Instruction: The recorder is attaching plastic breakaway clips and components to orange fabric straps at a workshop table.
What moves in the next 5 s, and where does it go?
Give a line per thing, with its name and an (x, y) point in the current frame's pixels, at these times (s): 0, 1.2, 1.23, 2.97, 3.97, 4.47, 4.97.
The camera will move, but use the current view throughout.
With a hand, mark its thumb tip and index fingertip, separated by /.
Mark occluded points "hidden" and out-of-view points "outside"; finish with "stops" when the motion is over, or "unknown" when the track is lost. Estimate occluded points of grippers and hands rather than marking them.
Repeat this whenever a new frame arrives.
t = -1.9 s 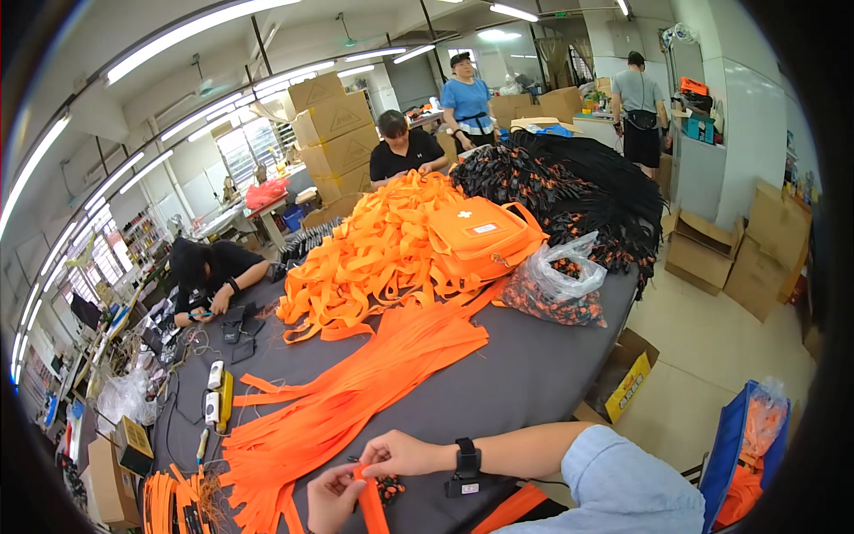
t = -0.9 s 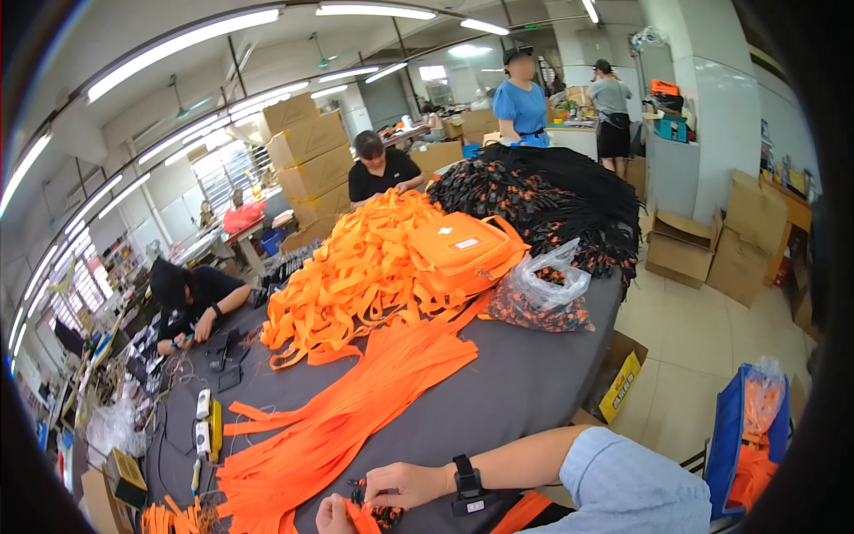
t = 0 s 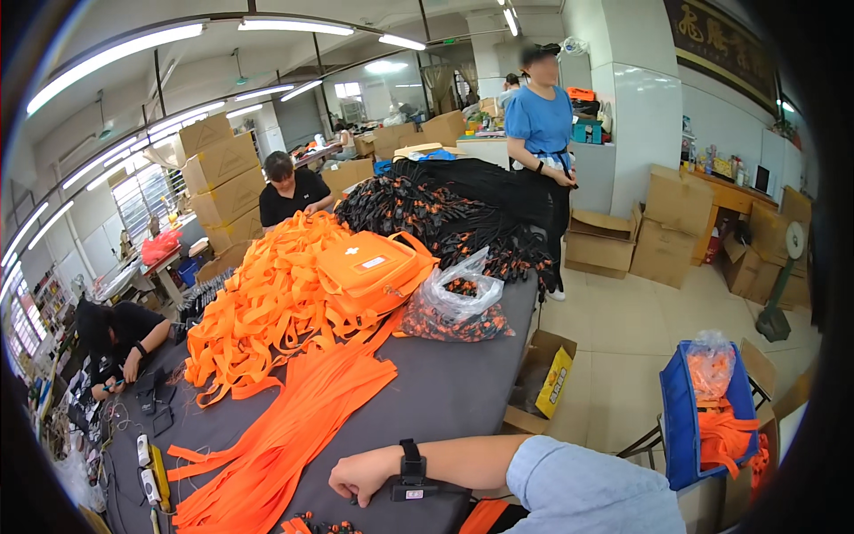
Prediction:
orange zipper strap: (296, 527) outside outside outside outside outside outside
black and orange zipper slider: hidden (322, 500) (322, 500) outside outside (325, 532) outside
left hand: outside/(301, 532) (316, 530)/(312, 524) (316, 530)/(313, 524) outside outside/(310, 532) outside/(316, 527) outside
right hand: (368, 505)/(353, 494) (325, 500)/(317, 498) (326, 501)/(317, 498) (315, 490)/(310, 491) (338, 530)/(334, 527) (330, 526)/(328, 524) (327, 530)/(326, 529)

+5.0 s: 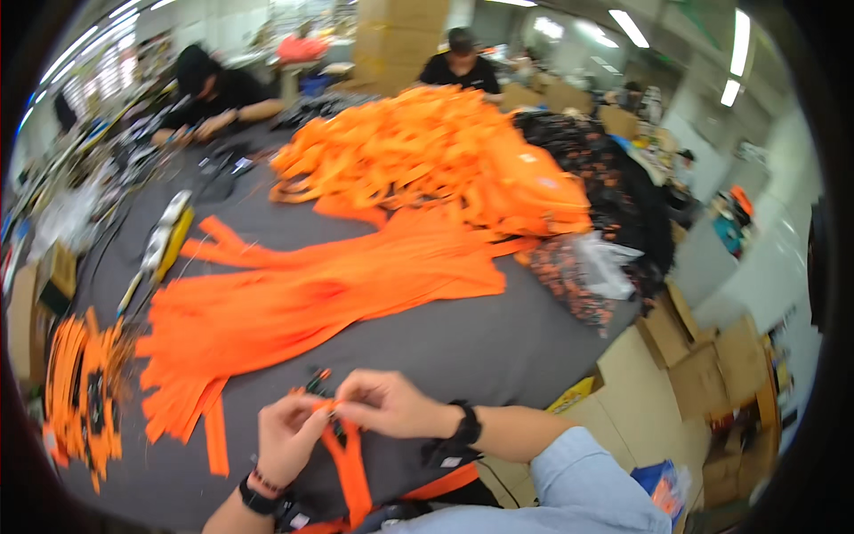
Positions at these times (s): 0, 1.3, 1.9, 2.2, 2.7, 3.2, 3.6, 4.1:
orange zipper strap: (355, 487) (350, 482) (351, 483) (352, 483) (350, 483) (355, 486) (368, 431) (353, 449)
black and orange zipper slider: (334, 418) (337, 410) (341, 413) (344, 415) (340, 409) (343, 416) (370, 463) (312, 417)
left hand: (325, 411)/(330, 408) (329, 405)/(336, 393) (330, 406)/(337, 395) (332, 410)/(338, 398) (326, 405)/(334, 394) (345, 416)/(344, 408) (362, 454)/(363, 450) (314, 431)/(295, 377)
right hand: (344, 409)/(342, 406) (350, 403)/(336, 387) (349, 403)/(336, 391) (347, 403)/(339, 397) (350, 386)/(337, 379) (347, 392)/(345, 392) (429, 281)/(421, 284) (374, 427)/(332, 416)

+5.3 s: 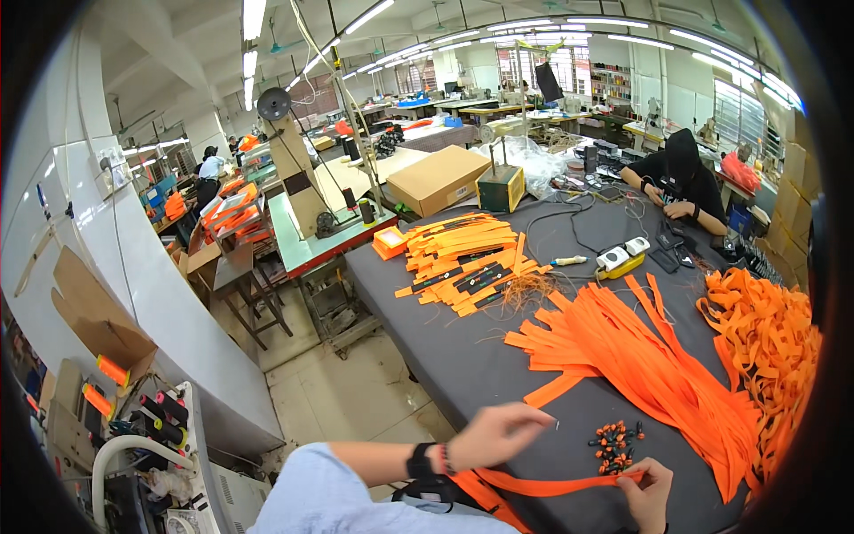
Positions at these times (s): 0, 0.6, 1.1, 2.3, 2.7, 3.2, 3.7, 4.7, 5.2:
orange zipper strap: (534, 487) (563, 493) (574, 480) (569, 469) (573, 472) (579, 473) (577, 476) (588, 475) (589, 493)
left hand: (534, 432)/(545, 415) (645, 453)/(638, 454) (626, 442)/(612, 456) (624, 436)/(628, 428) (622, 447)/(632, 438) (622, 451)/(630, 443) (621, 455)/(628, 450) (627, 440)/(635, 438) (624, 443)/(635, 442)
right hand: (622, 478)/(626, 474) (645, 460)/(647, 461) (625, 469)/(628, 473) (641, 465)/(645, 457) (642, 458)/(645, 455) (636, 465)/(641, 458) (639, 459)/(642, 449) (646, 456)/(645, 449) (637, 465)/(635, 464)

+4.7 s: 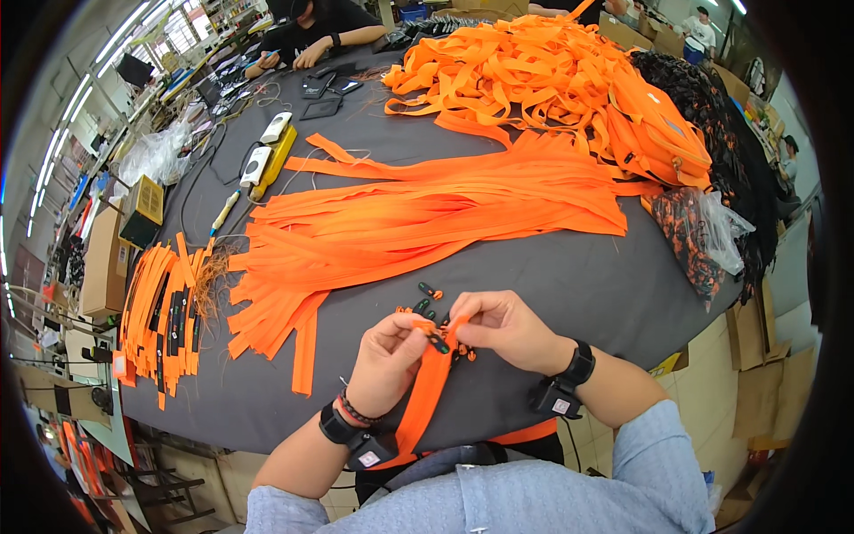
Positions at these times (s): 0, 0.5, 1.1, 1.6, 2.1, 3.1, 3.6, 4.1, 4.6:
orange zipper strap: (419, 411) (432, 431) (434, 429) (432, 428) (423, 432) (430, 428) (422, 432) (467, 361) (524, 386)
black and orange zipper slider: (436, 340) (442, 356) (443, 357) (442, 355) (440, 352) (441, 352) (443, 357) (463, 400) (523, 431)
left hand: (419, 336)/(427, 323) (418, 344)/(430, 331) (432, 346)/(443, 336) (433, 346)/(444, 331) (429, 344)/(440, 327) (431, 341)/(439, 332) (438, 345)/(440, 337) (454, 385)/(453, 386) (370, 481)/(382, 470)
right hand: (463, 327)/(453, 320) (460, 353)/(458, 350) (458, 350)/(457, 341) (455, 346)/(444, 328) (454, 343)/(443, 326) (457, 329)/(445, 322) (454, 337)/(454, 335) (566, 208)/(558, 212) (685, 280)/(674, 272)

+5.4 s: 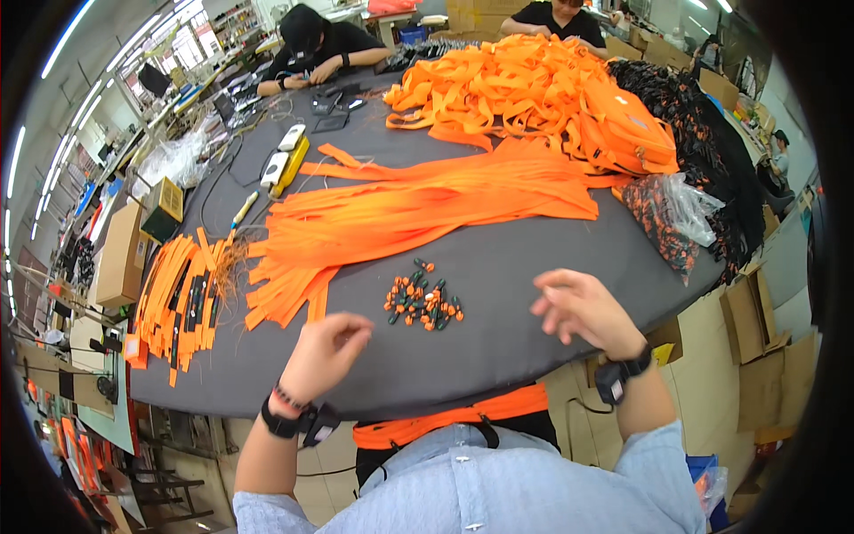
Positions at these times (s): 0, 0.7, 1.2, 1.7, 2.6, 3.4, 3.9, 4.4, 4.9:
orange zipper strap: hidden (441, 223) (436, 226) (385, 285) hidden hidden hidden hidden hidden
left hand: (368, 339)/(369, 332) (411, 228)/(406, 219) (364, 265)/(364, 245) (275, 471)/(271, 454) (374, 272)/(373, 272) (390, 278)/(392, 278) (391, 279)/(393, 272) unknown
right hand: (551, 292)/(541, 291) (473, 215)/(468, 226) (490, 195)/(485, 203) (427, 258)/(419, 259) (385, 288)/(389, 290) (376, 284)/(383, 272) (381, 274)/(389, 262) (412, 274)/(419, 262) (414, 282)/(420, 274)

